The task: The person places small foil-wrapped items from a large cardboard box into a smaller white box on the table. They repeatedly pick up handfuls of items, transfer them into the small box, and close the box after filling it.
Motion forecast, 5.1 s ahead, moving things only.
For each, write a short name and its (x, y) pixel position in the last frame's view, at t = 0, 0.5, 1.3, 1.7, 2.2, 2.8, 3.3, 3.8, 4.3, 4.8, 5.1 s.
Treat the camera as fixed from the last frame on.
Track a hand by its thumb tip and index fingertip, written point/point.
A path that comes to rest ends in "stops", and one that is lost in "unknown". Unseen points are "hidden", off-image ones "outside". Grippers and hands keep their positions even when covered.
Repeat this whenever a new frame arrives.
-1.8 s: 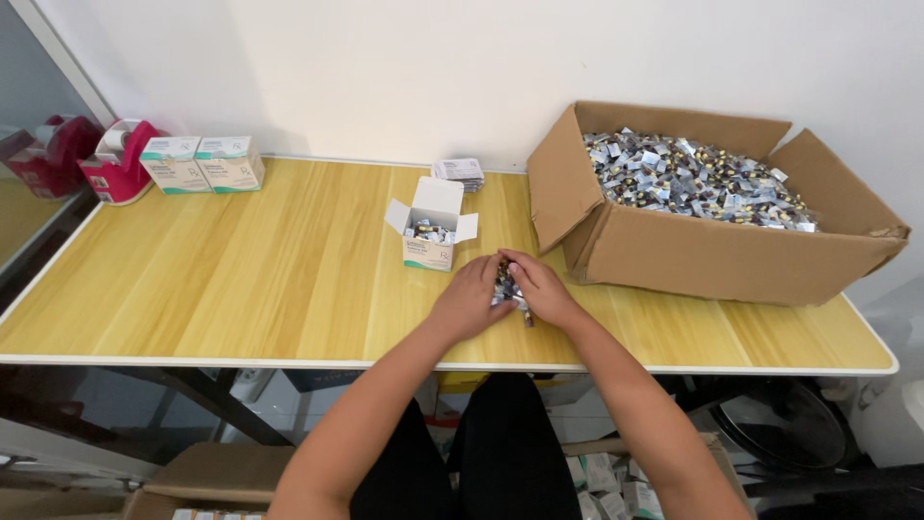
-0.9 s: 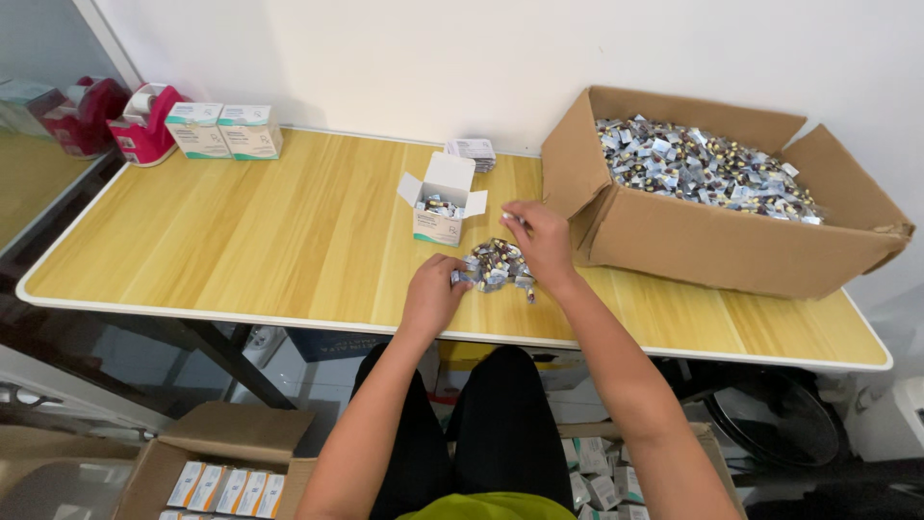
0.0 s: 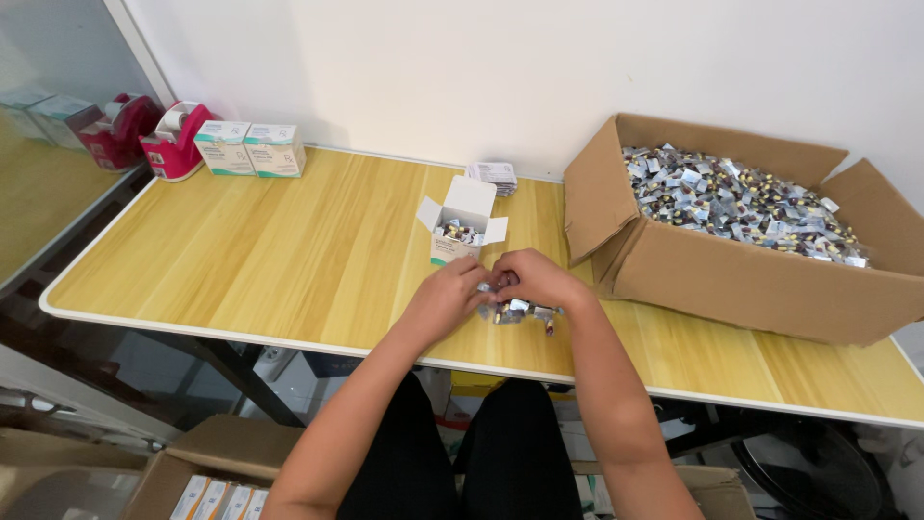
left hand: (488, 301)/(491, 279) (484, 309)/(482, 300) (487, 301)/(481, 292) (479, 268)/(475, 264) (488, 287)/(482, 281) (479, 265)/(473, 259) (490, 294)/(494, 280) (452, 240)/(449, 223) (494, 311)/(485, 294) (487, 288)/(484, 284) (450, 239)/(445, 222)
right hand: (497, 301)/(497, 288) (497, 213)/(501, 203) (505, 289)/(503, 284) (501, 219)/(502, 208) (503, 266)/(497, 266) (511, 210)/(510, 204) (510, 280)/(505, 273) (501, 291)/(501, 281) (503, 279)/(506, 274) (491, 244)/(493, 229) (500, 227)/(504, 222)

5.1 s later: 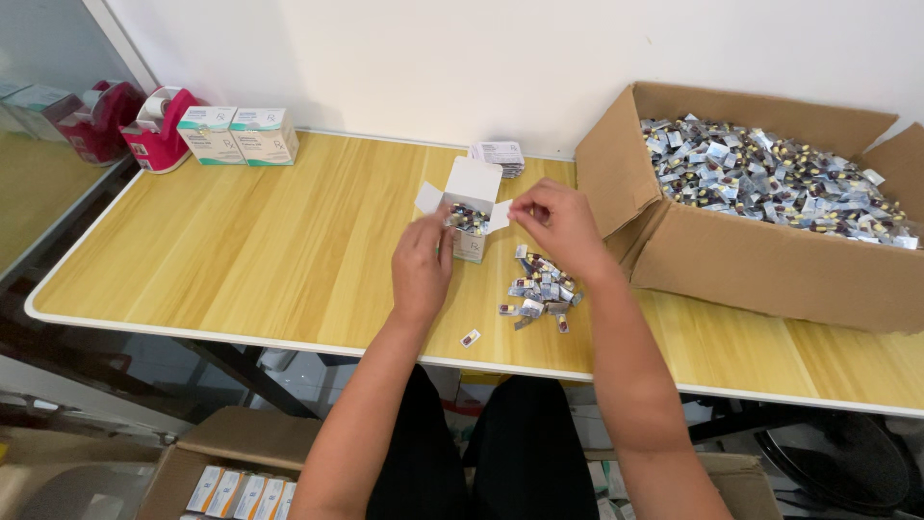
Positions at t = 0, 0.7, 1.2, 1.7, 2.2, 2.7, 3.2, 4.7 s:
single foil-wrapped capsule: (471, 338) (463, 314) hidden hidden hidden hidden hidden hidden
left hand: (457, 232)/(452, 213) (480, 328)/(474, 316) (468, 220)/(462, 214) (519, 293)/(515, 280) (474, 218)/(468, 217) (499, 294)/(499, 288) (466, 222)/(461, 215) (492, 252)/(483, 253)
right hand: (512, 216)/(516, 210) (486, 227)/(489, 214) (528, 239)/(527, 236) (528, 253)/(523, 248) (524, 196)/(523, 188) (525, 277)/(526, 267) (509, 240)/(503, 237) (518, 266)/(516, 262)

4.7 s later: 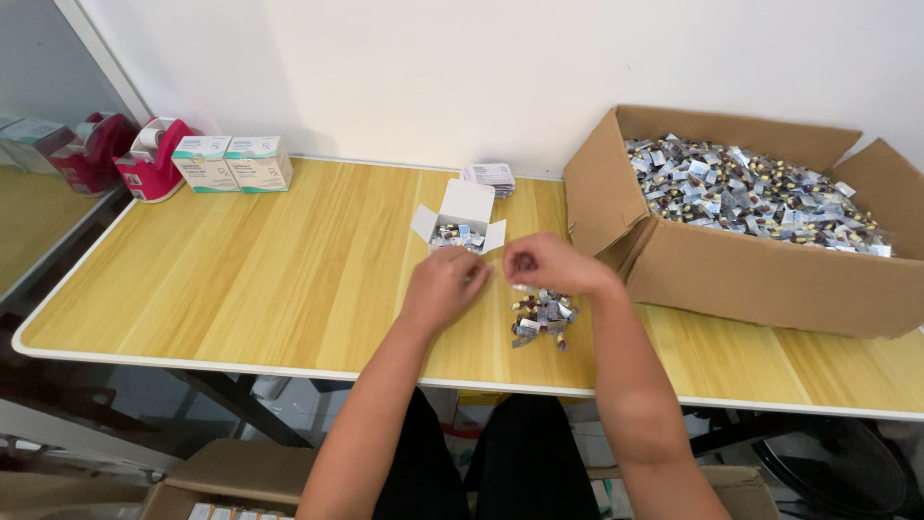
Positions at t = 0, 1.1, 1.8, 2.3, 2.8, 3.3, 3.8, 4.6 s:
left hand: (488, 269)/(479, 270) (454, 242)/(446, 237) (517, 331)/(518, 313) (510, 291)/(501, 276) (521, 291)/(519, 279) (527, 322)/(527, 313) (524, 305)/(521, 298) (530, 316)/(529, 307)
right hand: (513, 282)/(511, 278) (497, 246)/(500, 242) (539, 274)/(533, 264) (484, 226)/(492, 211) (550, 270)/(548, 263) (532, 252)/(534, 246) (512, 222)/(514, 211) (551, 287)/(553, 279)

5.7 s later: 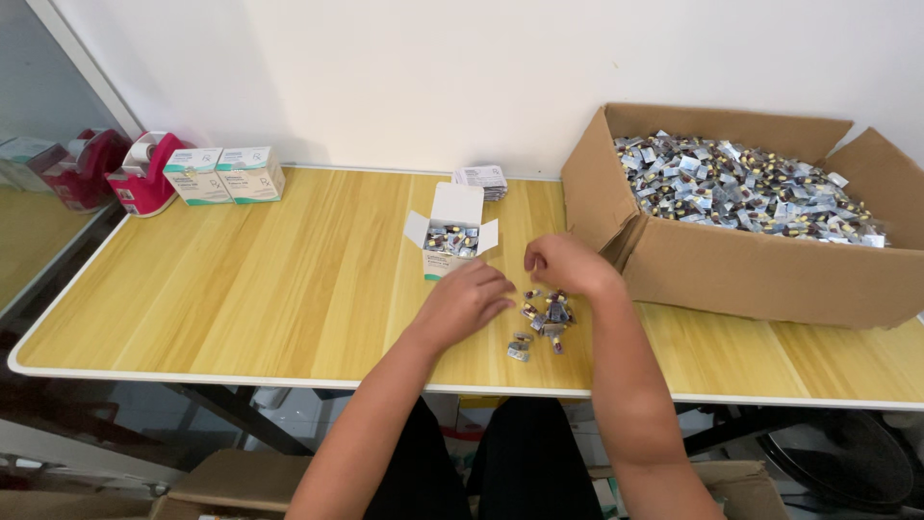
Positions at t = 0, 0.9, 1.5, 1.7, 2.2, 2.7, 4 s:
left hand: (510, 303)/(509, 290) (496, 281)/(497, 276) (455, 247)/(460, 235) (518, 317)/(519, 303) (490, 264)/(486, 256) (439, 236)/(440, 222) (417, 231)/(408, 246)
right hand: (534, 278)/(531, 268) (477, 234)/(477, 219) (517, 243)/(518, 240) (545, 280)/(542, 276) (552, 288)/(548, 287) (543, 282)/(544, 283) (489, 217)/(494, 235)

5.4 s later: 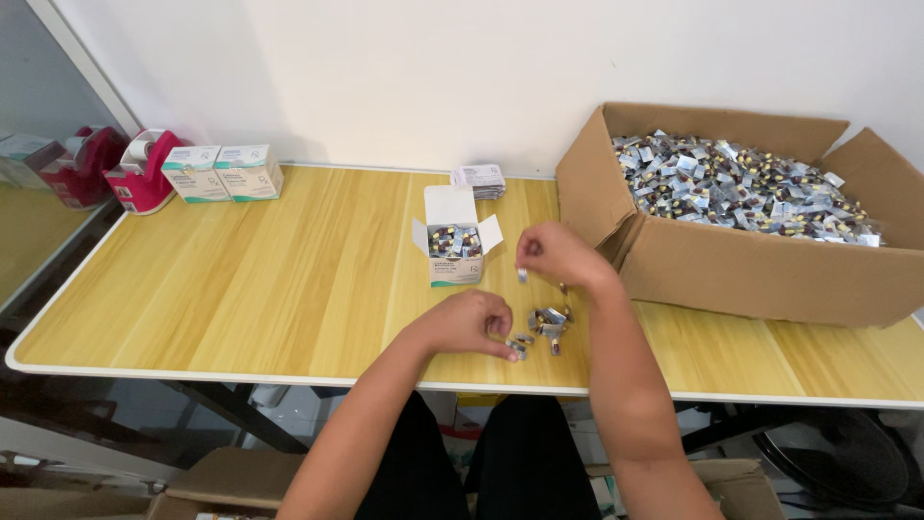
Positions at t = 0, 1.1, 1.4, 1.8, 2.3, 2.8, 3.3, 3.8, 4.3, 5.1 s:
left hand: (513, 359)/(498, 332) (516, 343)/(516, 334) (443, 237)/(440, 226) (431, 229)/(424, 243) (433, 229)/(428, 231) (443, 239)/(437, 221) (428, 232)/(438, 221) (444, 234)/(444, 220) (473, 269)/(462, 238) (467, 262)/(466, 242)
right hand: (521, 265)/(525, 261) (502, 219)/(503, 212) (497, 219)/(499, 213) (498, 220)/(507, 238) (489, 220)/(488, 217) (471, 243)/(468, 213) (471, 254)/(467, 244) (465, 252)/(470, 243) (479, 265)/(482, 254) (493, 252)/(490, 244)

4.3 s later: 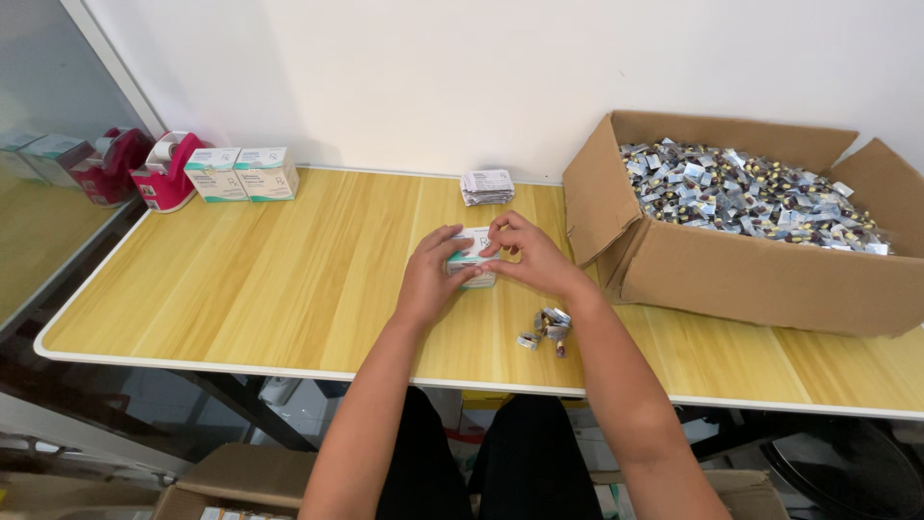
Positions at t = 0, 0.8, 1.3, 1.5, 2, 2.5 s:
small white and teal box: (472, 257) (475, 258) (472, 259) (472, 258) (467, 258) (410, 232)
left hand: (480, 273)/(469, 243) (474, 266)/(473, 246) (480, 274)/(476, 243) (479, 272)/(475, 242) (474, 267)/(469, 256) (430, 255)/(420, 225)
right hand: (485, 269)/(489, 258) (500, 257)/(497, 249) (492, 259)/(487, 252) (491, 260)/(486, 255) (482, 270)/(483, 256) (472, 268)/(458, 232)

